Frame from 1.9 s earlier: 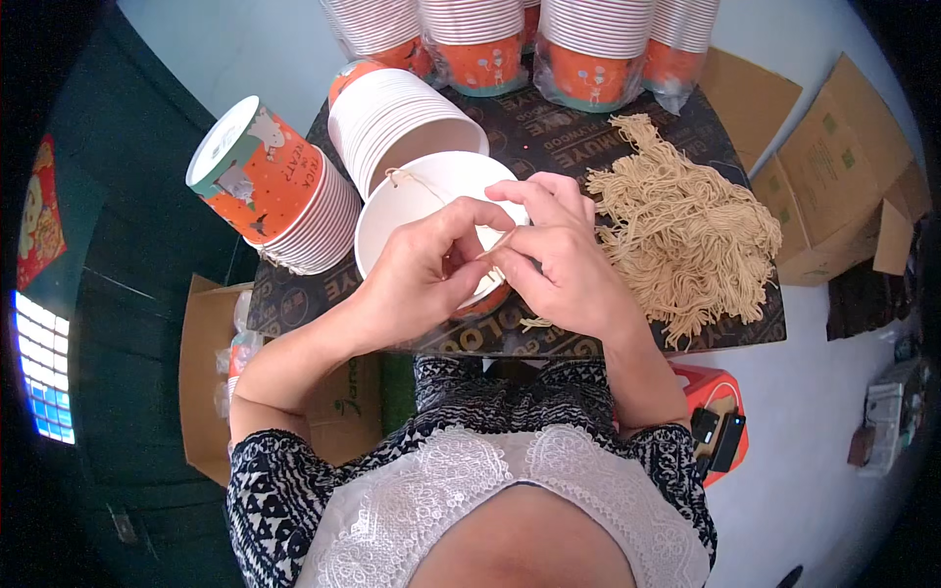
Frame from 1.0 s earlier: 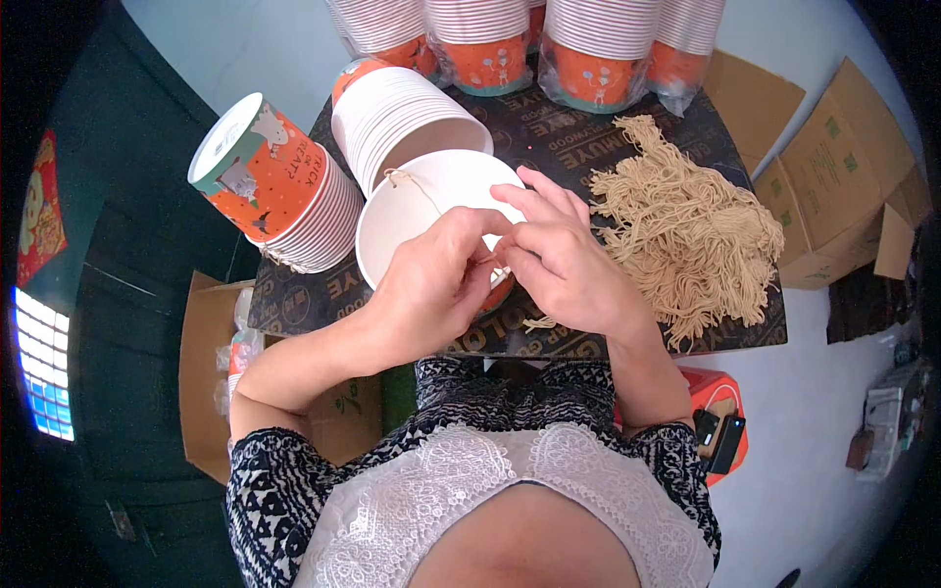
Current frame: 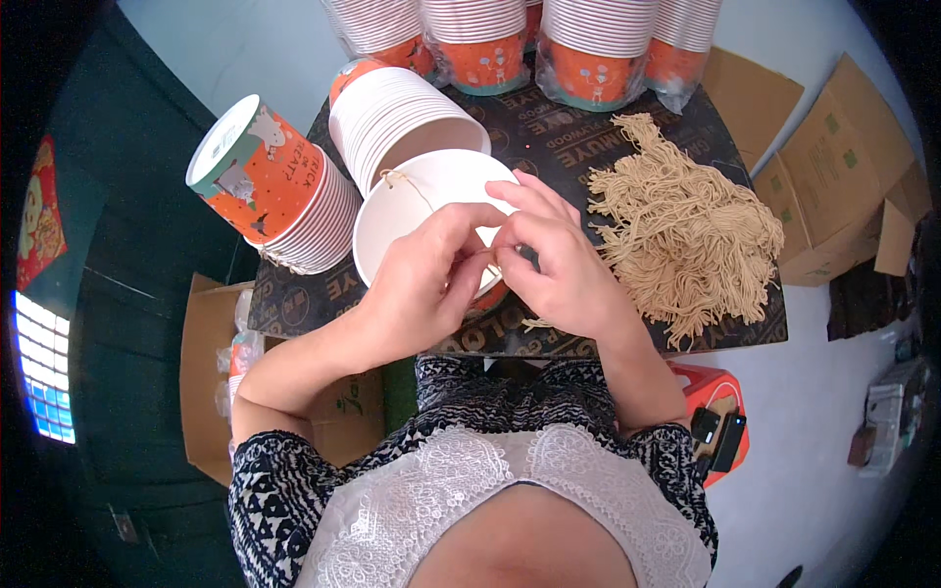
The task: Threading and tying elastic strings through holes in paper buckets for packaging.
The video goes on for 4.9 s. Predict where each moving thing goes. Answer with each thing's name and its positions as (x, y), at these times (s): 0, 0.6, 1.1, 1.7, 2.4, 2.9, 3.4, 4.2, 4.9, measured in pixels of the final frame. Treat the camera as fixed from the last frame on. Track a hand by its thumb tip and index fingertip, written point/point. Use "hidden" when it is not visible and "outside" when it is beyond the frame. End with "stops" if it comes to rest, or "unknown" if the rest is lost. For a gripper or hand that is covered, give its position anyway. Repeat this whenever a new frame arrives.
tan string: (490, 256) (487, 266) (491, 276) (483, 273) (483, 272) (480, 272) (487, 273) (461, 242) (465, 245)
left hand: (479, 256)/(498, 221) (469, 255)/(492, 200) (475, 275)/(495, 219) (474, 274)/(487, 225) (471, 270)/(485, 228) (462, 267)/(478, 227) (467, 272)/(472, 262) (476, 287)/(482, 275) (473, 289)/(474, 276)
right hand: (501, 260)/(493, 251) (541, 282)/(536, 279) (510, 285)/(517, 280) (507, 288)/(509, 278) (506, 289)/(504, 282) (504, 293)/(502, 286) (500, 283)/(506, 276) (495, 284)/(501, 273) (491, 281)/(497, 271)

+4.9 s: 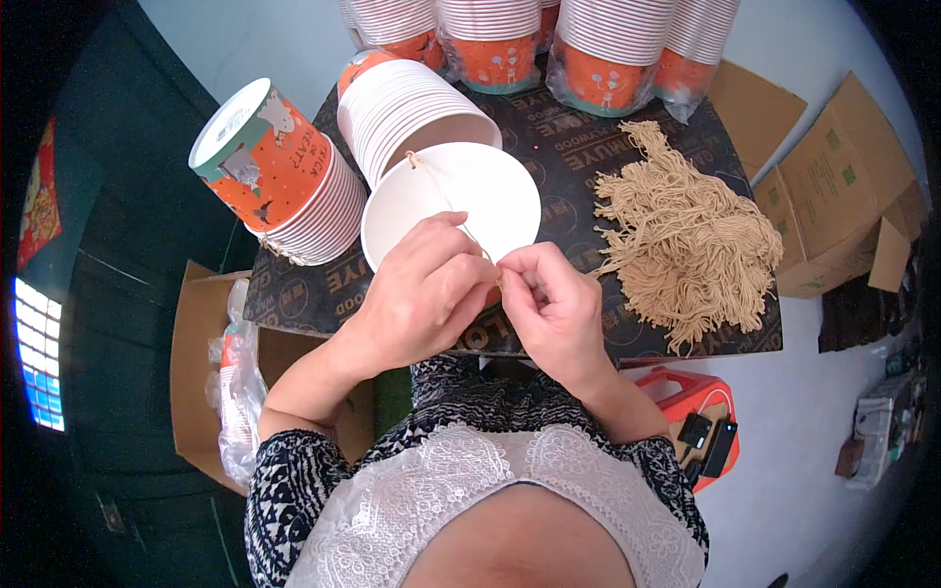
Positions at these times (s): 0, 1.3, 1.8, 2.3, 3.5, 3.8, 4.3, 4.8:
orange Halloween paper bucket: (451, 222) (444, 224) (444, 225) (451, 222) (465, 282) (138, 323) (137, 159) (199, 104)
tan string: (476, 243) (483, 273) (491, 283) (523, 259) (365, 290) hidden hidden hidden
left hand: (483, 287)/(487, 274) (458, 278)/(480, 270) (474, 287)/(468, 281) (461, 293)/(457, 294) (376, 336)/(367, 327) (177, 407)/(171, 392) (176, 146)/(181, 130) (261, 72)/(285, 56)
right hand: (500, 279)/(507, 270) (498, 284)/(500, 278) (501, 299)/(510, 283) (552, 274)/(549, 271) (619, 248)/(618, 246) (598, 249)/(598, 249) (599, 262)/(600, 266) (595, 267)/(599, 268)

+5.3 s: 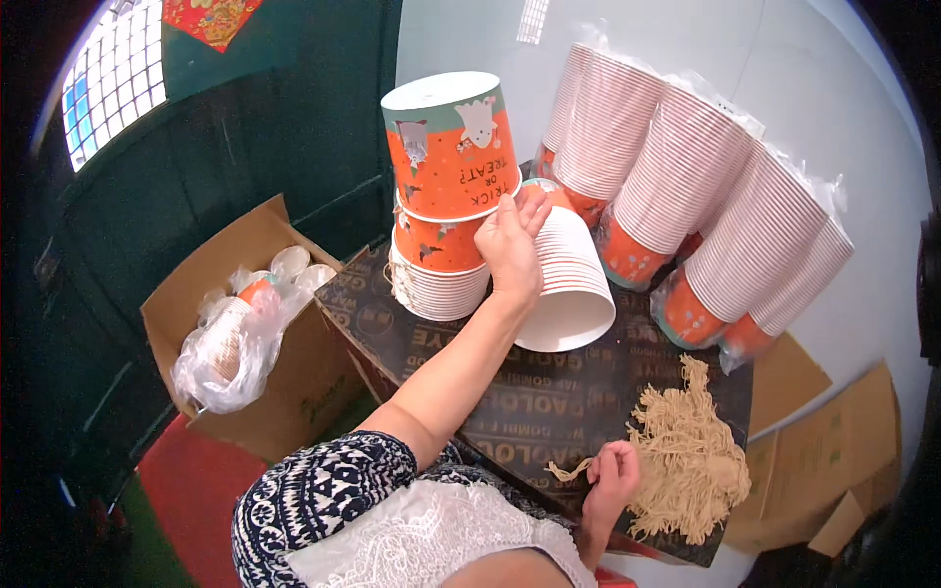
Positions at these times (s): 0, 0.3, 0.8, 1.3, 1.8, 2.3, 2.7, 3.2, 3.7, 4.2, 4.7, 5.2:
orange Halloween paper bucket: (451, 150) (450, 191) stops
orange Halloween paper bucket: hidden hidden (561, 317) (561, 317) (560, 316) (560, 319) (571, 344) (587, 365) (587, 367) (594, 365) (594, 361) (586, 360)
pile of tan strings: (687, 459) (687, 459) (687, 459) (687, 459) (687, 459) (687, 459) (687, 459) (687, 459) (687, 459) (700, 456) (693, 457) (747, 421)
left hand: (501, 194)/(518, 194) (508, 216)/(522, 220) (524, 326)/(535, 295) (563, 299)/(566, 258) (551, 306)/(562, 267) (547, 316)/(566, 268) (537, 312)/(566, 272) (564, 386)/(604, 344) (555, 390)/(583, 348) (544, 396)/(560, 362) (538, 393)/(551, 364) (529, 398)/(549, 369)
right hand: (606, 449)/(607, 452) (606, 450)/(604, 454) (619, 422)/(621, 416) (599, 348)/(618, 332) (598, 309)/(613, 301) (609, 309)/(612, 305) (627, 347)/(630, 337) (656, 396)/(660, 392) (631, 449)/(635, 445) (632, 465)/(646, 447) (665, 464)/(676, 449) (769, 411)/(774, 400)

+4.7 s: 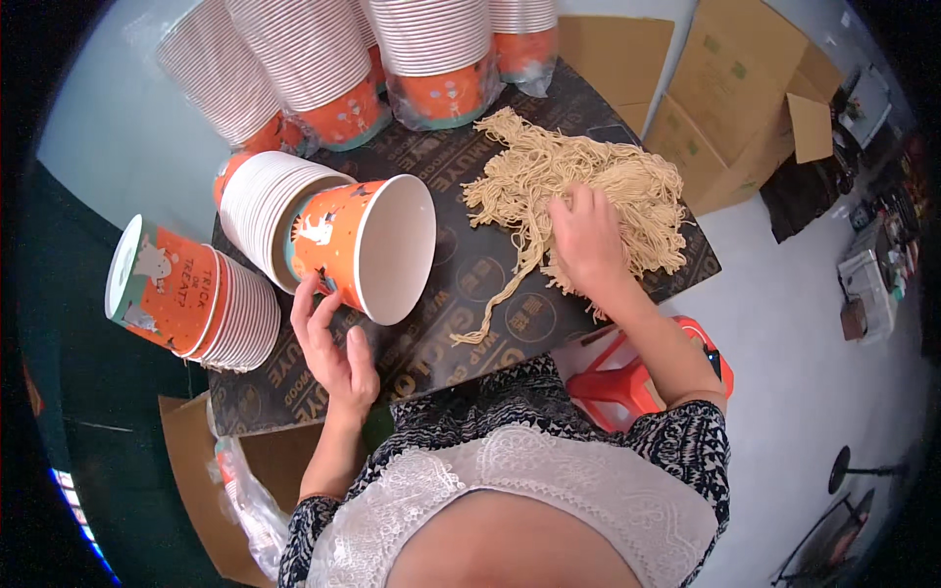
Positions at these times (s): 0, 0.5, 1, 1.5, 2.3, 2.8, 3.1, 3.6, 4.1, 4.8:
tan string: hidden hidden hidden hidden hidden (493, 270) (496, 267) (487, 307) (525, 265) (557, 264)
pile of tan strings: (579, 198) (590, 119) (574, 152) stops
left hand: (354, 327)/(334, 294) (362, 332)/(337, 300) (355, 358)/(333, 327) (504, 327)/(504, 316) (481, 327)/(481, 321) (465, 328)/(461, 280) (478, 347)/(479, 302) (461, 342)/(471, 341) (453, 341)/(459, 339) (400, 336)/(348, 315)
right hand: (564, 228)/(557, 207) (608, 89)/(599, 75) (591, 151)/(582, 141) (562, 163)/(557, 159) (547, 162)/(546, 157) (494, 321)/(495, 316) (488, 324)/(489, 321) (511, 290)/(511, 290) (597, 187)/(600, 192) (479, 296)/(471, 296)

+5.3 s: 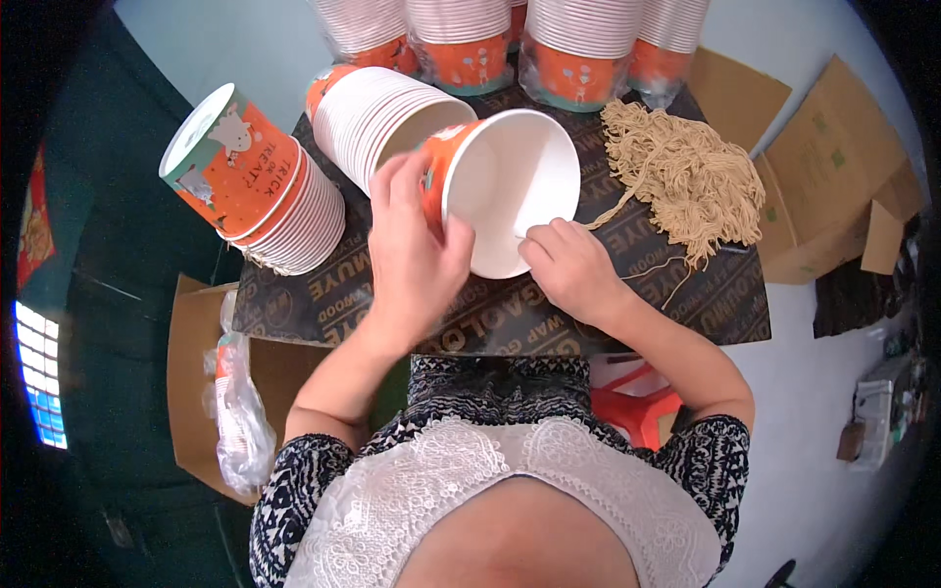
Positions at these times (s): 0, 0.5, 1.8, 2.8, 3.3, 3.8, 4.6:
orange Halloween paper bucket: (497, 193) (527, 191) (543, 191) (560, 192) (522, 235) (490, 218) (492, 219)
tan string: (638, 275) (678, 269) (664, 264) (690, 270) hidden hidden (663, 278)
left hand: (450, 213)/(424, 152) (532, 227)/(531, 189) (530, 251)/(522, 220) (515, 65)/(531, 49) (515, 230)/(522, 208) (511, 279)/(508, 250) (542, 263)/(537, 265)
right hand: (535, 263)/(530, 247) (564, 222)/(559, 205) (539, 251)/(550, 245) (595, 236)/(603, 230) (605, 220)/(599, 202) (602, 260)/(589, 235) (561, 288)/(572, 276)

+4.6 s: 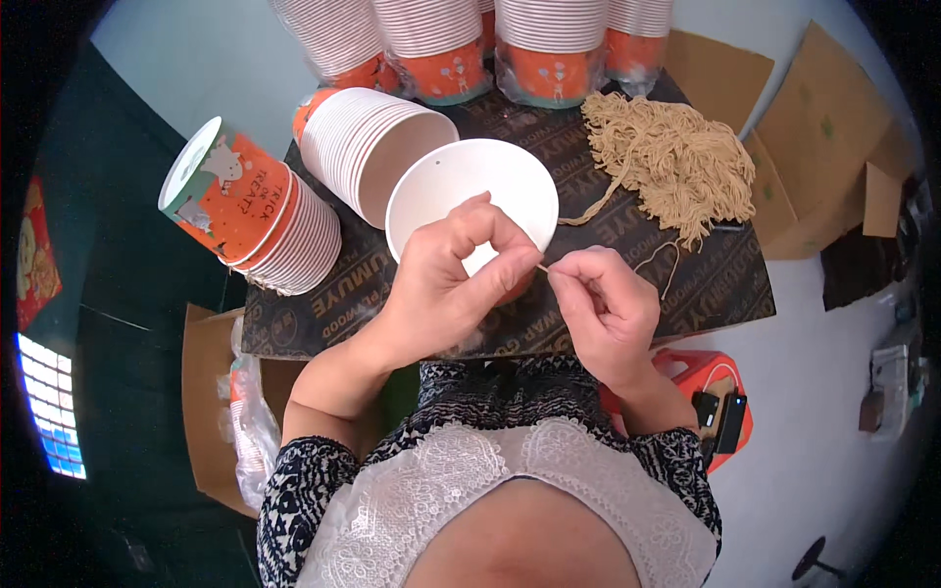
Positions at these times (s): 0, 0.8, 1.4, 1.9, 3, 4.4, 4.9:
orange Halloween paper bucket: (472, 220) (474, 221) (474, 221) (474, 221) (484, 223) (494, 223) (497, 221)
tan string: (647, 260) (625, 279) (626, 278) (627, 275) (658, 285) stops
left hand: (523, 257)/(519, 260) (489, 233)/(479, 242) (495, 271)/(508, 259) (492, 270)/(488, 269) (529, 248)/(516, 252) (543, 275)/(545, 270) (542, 274)/(540, 262)
right hand: (548, 281)/(556, 268) (538, 314)/(547, 311) (529, 306)/(541, 305) (537, 315)/(550, 311) (557, 249)/(550, 246) (570, 271)/(568, 250) (560, 262)/(569, 252)

